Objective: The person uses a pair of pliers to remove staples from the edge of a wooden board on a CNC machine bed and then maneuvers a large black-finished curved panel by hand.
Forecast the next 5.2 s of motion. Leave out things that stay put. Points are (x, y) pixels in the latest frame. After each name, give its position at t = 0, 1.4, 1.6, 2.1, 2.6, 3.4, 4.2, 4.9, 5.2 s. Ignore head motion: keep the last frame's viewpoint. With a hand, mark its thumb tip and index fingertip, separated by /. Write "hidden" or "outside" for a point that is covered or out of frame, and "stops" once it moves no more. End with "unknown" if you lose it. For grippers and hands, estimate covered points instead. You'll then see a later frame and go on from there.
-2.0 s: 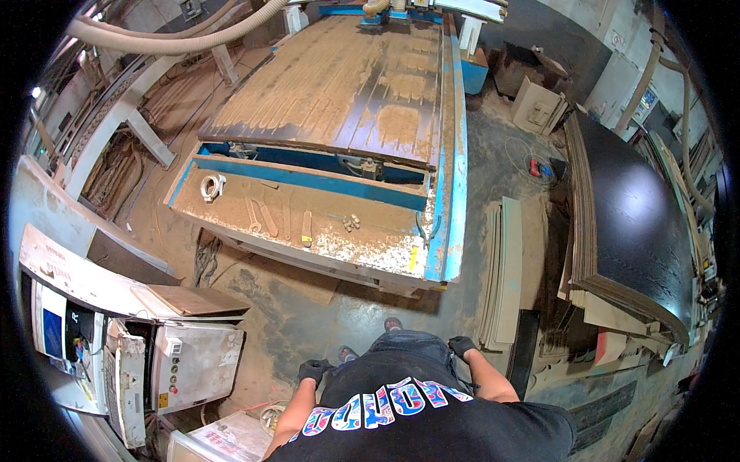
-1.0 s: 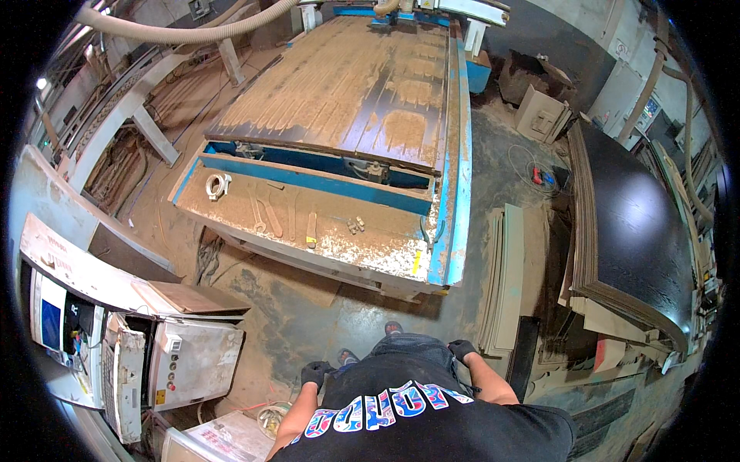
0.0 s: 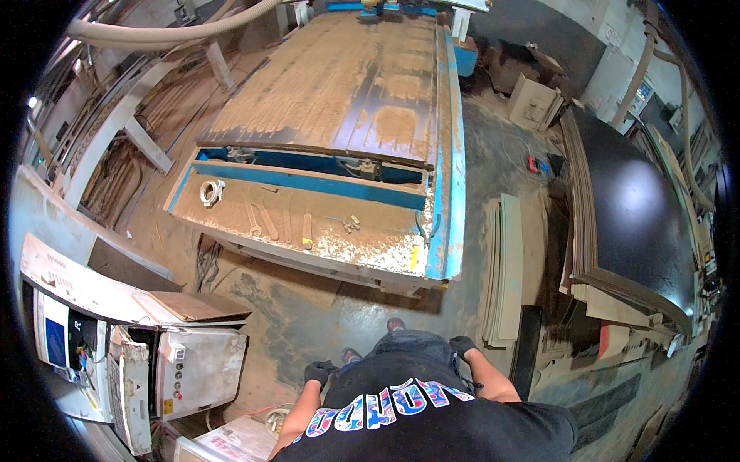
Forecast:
green-handled pliers: (427, 234) (427, 234) (427, 234) (427, 234) (427, 234) (427, 234) (433, 232) (497, 281) (512, 270)
left hand: (334, 364)/(329, 366) (335, 369)/(328, 368) (334, 367)/(328, 369) (332, 366)/(327, 368) (332, 365)/(327, 368) (321, 373)/(320, 372) (344, 400)/(339, 405) (397, 313)/(394, 309) (491, 280)/(484, 277)

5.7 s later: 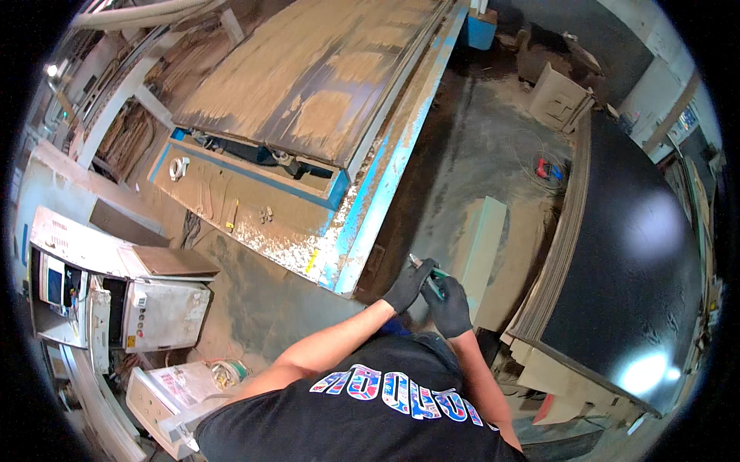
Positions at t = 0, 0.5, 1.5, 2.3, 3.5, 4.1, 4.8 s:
green-handled pliers: (428, 273) (459, 203) (420, 126) (461, 85) (464, 31) (467, 21) (462, 19)
left hand: (430, 263)/(434, 271) (462, 202)/(467, 204) (331, 171)/(332, 173) (389, 86)/(379, 82) (414, 29)/(407, 27) stops
right hand: (425, 289)/(430, 279) (459, 210)/(462, 206) (432, 129)/(423, 120) (468, 81)/(467, 90) (471, 28)/(469, 33) (473, 17)/(474, 22) (469, 15)/(470, 21)

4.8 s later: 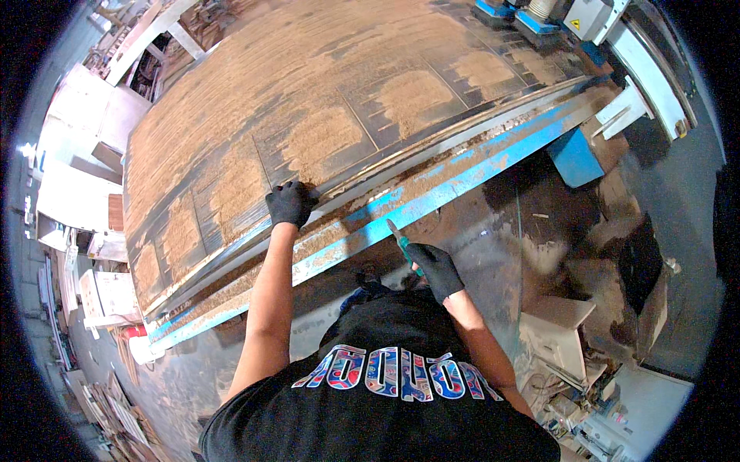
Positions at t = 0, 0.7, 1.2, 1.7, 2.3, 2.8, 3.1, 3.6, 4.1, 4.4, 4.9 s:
green-handled pliers: (402, 241) (398, 245) (391, 243) (394, 241) (391, 236) (384, 176) (386, 175) (382, 178) (387, 177) stops
left hand: (314, 195)/(306, 190) (313, 196)/(303, 189) (316, 197)/(304, 191) (313, 198)/(303, 191) (316, 199)/(310, 189) (357, 187)/(359, 176) (359, 187)/(362, 176) (359, 188)/(362, 175) (362, 186)/(364, 176) stops
right hand: (414, 249)/(409, 258) (409, 254)/(406, 262) (404, 253)/(400, 260) (403, 250)/(403, 256) (401, 243)/(398, 251) (387, 184)/(396, 179) (386, 184)/(397, 177) (392, 192)/(392, 172) (389, 195)/(395, 177) (392, 196)/(393, 179) (395, 199)/(387, 187)

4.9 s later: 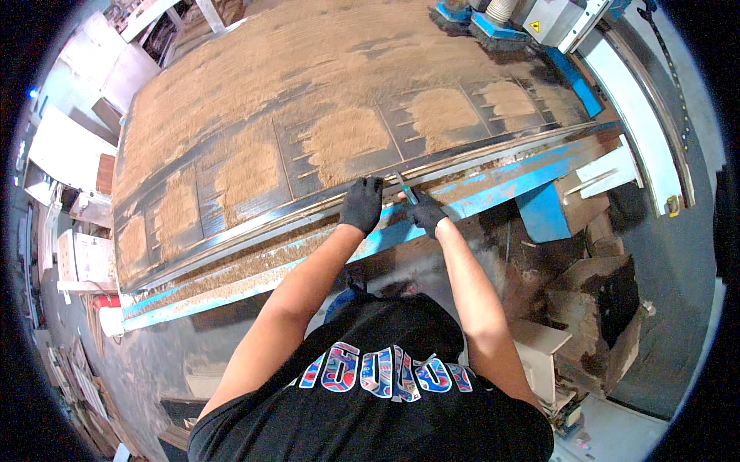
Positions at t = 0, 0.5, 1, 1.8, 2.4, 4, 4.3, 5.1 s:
green-handled pliers: (407, 191) (402, 190) (401, 192) (439, 218) (422, 243) (487, 346) (514, 359) (549, 322)
left hand: (379, 190)/(379, 183) (375, 198)/(382, 185) (378, 198)/(383, 184) (375, 198)/(381, 183) (380, 199)/(385, 184) (477, 325)/(479, 317) (466, 297)/(470, 293) (438, 272)/(433, 271)
right hand: (408, 212)/(401, 198) (401, 213)/(401, 191) (401, 206)/(405, 190) (430, 238)/(438, 213) (422, 251)/(421, 239) (471, 340)/(472, 338) (511, 352)/(507, 358) (534, 326)/(534, 318)

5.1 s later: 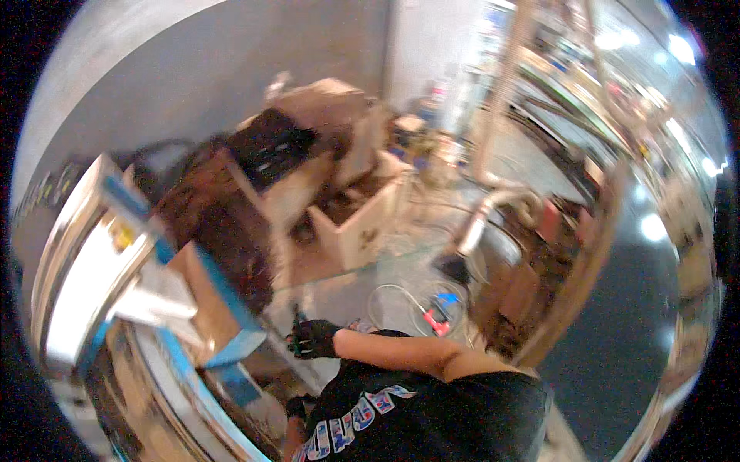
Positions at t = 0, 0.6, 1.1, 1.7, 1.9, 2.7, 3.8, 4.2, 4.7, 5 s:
green-handled pliers: (298, 318) (298, 300) (309, 347) (306, 409) (311, 440) outside outside outside outside outside
left hand: (305, 392)/(307, 393) (344, 390)/(346, 392) (400, 395)/(404, 397) (377, 411)/(378, 410) (384, 419)/(384, 417) (432, 403)/(434, 399) outside/(448, 459) outside outside outside
right hand: (305, 340)/(298, 341) (303, 296)/(296, 302) (304, 345)/(305, 349) (299, 399)/(309, 410) (315, 438)/(318, 443) outside outside outside outside outside

